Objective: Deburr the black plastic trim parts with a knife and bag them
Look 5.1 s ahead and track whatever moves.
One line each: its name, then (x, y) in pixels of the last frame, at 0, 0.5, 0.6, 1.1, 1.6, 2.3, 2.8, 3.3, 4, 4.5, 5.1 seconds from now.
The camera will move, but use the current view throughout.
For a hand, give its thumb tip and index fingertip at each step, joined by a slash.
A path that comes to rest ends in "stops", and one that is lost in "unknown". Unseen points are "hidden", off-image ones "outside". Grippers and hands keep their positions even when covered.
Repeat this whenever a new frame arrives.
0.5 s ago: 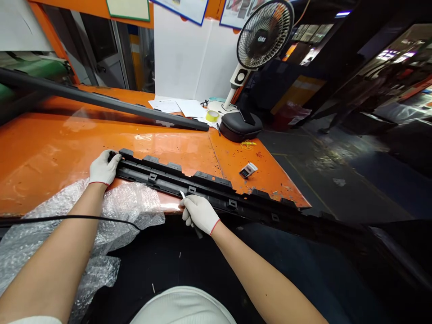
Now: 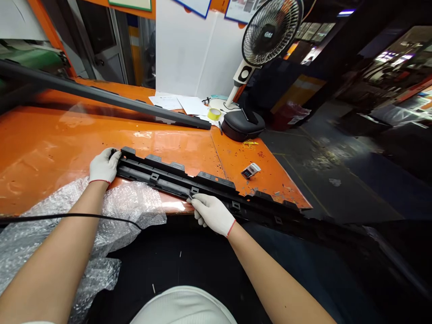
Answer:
long black plastic trim: (228, 200) (229, 199) (229, 200) (229, 200) (239, 202) stops
utility knife: (192, 202) (191, 197) (190, 197) (187, 192) (185, 203) (182, 220) (181, 218) (184, 218) (180, 194) (181, 194) (186, 190)
left hand: (119, 153)/(119, 154) (121, 152)/(120, 154) (120, 153)/(120, 154) (120, 153)/(121, 155) (135, 162)/(134, 159) stops
right hand: (192, 201)/(187, 207) (194, 203)/(187, 194) (194, 202)/(187, 193) (190, 198)/(186, 190) (198, 198)/(194, 190) (171, 198)/(174, 204) (172, 200)/(173, 204) (167, 201)/(169, 206) (180, 198)/(179, 196) (181, 198)/(179, 196) (181, 191)/(179, 189)

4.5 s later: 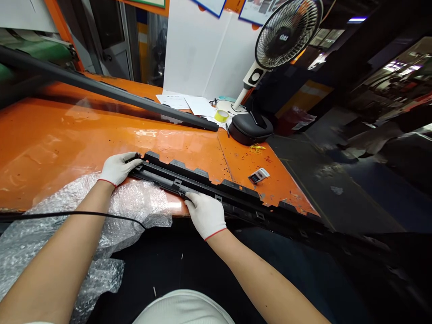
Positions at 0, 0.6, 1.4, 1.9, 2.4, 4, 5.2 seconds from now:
long black plastic trim: (247, 207) (247, 208) (234, 205) (227, 203) (224, 202) (220, 201) (192, 193)
utility knife: (187, 196) (193, 193) (182, 187) (142, 202) (142, 203) (141, 201) (250, 242)
left hand: (142, 160)/(140, 156) (142, 160)/(140, 158) (145, 164)/(147, 161) (143, 165)/(147, 162) (143, 165)/(148, 163) (143, 166)/(149, 164) (135, 132)/(130, 131)
right hand: (187, 200)/(186, 198) (188, 193)/(186, 191) (179, 189)/(178, 188) (137, 190)/(133, 190) (137, 191)/(133, 191) (134, 189)/(131, 189) (254, 245)/(236, 239)

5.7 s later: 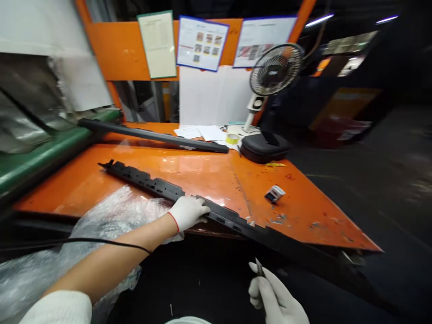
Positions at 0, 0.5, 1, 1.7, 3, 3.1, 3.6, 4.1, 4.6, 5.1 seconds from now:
long black plastic trim: (216, 214) (184, 203) (150, 190) (154, 184) (160, 189) stops
long black plastic trim: (152, 136) (152, 136) (152, 136) (152, 136) (153, 147) (160, 145) (169, 166) (174, 168) (180, 169) (189, 170)
utility knife: (260, 269) (257, 258) (236, 222) (263, 213) (259, 216) (262, 217) (258, 210) stops
right hand: (257, 273)/(246, 264) (266, 268)/(253, 252) (242, 225)/(234, 217) (266, 213)/(262, 210) (267, 216)/(263, 213) (267, 216)/(264, 210) (264, 213)/(260, 213) (264, 208)/(257, 204) stops

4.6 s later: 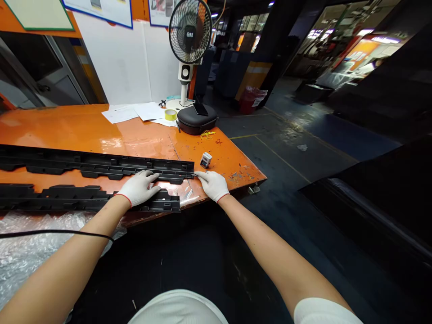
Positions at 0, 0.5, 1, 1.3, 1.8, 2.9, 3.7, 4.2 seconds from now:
long black plastic trim: (72, 200) (72, 200) (72, 200) (72, 200) (84, 201) (144, 210) (57, 209) (42, 212)
long black plastic trim: (84, 164) (90, 163) (89, 163) (86, 168) (86, 168) (86, 168) (86, 168) (56, 171)
utility knife: (196, 175) (197, 176) (196, 178) (196, 181) (198, 181) (193, 184) stops
left hand: (160, 185)/(158, 175) (160, 185)/(158, 175) (160, 185)/(159, 176) (158, 193)/(155, 176) (135, 201)/(141, 197) (44, 190)/(43, 168) (133, 205)/(147, 200) (133, 209)/(149, 198)
right hand: (199, 177)/(195, 174) (200, 177)/(196, 176) (199, 179)/(195, 177) (199, 181)/(195, 178) (197, 178)/(192, 174) (305, 216)/(301, 224) (211, 206)/(200, 197) (168, 169)/(171, 164)

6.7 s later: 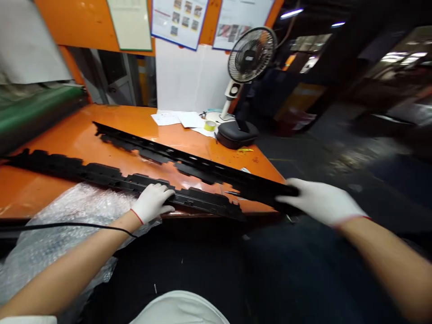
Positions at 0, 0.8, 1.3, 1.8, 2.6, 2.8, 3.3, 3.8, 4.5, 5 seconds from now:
long black plastic trim: (121, 183) (131, 181) (125, 181) (123, 180) (124, 180) (130, 182) (129, 184) (156, 199) (147, 184) (160, 193)
long black plastic trim: hidden (141, 151) (141, 151) (141, 151) (141, 151) (141, 151) (146, 155) (158, 177) (144, 177) (161, 188)
small self-inking stamp: (245, 171) (242, 175) (189, 175) (187, 176) (194, 196) (220, 171) (239, 176) stops
left hand: (172, 208)/(172, 196) (180, 204)/(168, 201) (179, 206)/(177, 194) (181, 207)/(173, 199) (180, 209)/(170, 200) (180, 208)/(171, 201) (181, 207)/(171, 201) (171, 203)/(187, 192) (190, 207)/(191, 191) (162, 196)/(162, 180)

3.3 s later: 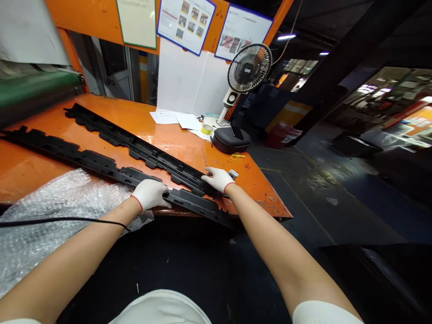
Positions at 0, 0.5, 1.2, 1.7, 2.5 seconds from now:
long black plastic trim: (121, 176) (148, 194) (141, 178) (152, 189) (157, 179)
long black plastic trim: (142, 149) (153, 171) (138, 170) (154, 183) (156, 171)
left hand: (173, 204)/(163, 198) (163, 199)/(180, 190) (182, 205)/(184, 189) (155, 192)/(156, 176) (82, 185)/(77, 185)
right hand: (205, 176)/(206, 170) (221, 194)/(209, 189) (206, 220)/(201, 200) (221, 220)/(212, 199) (206, 207)/(205, 195)

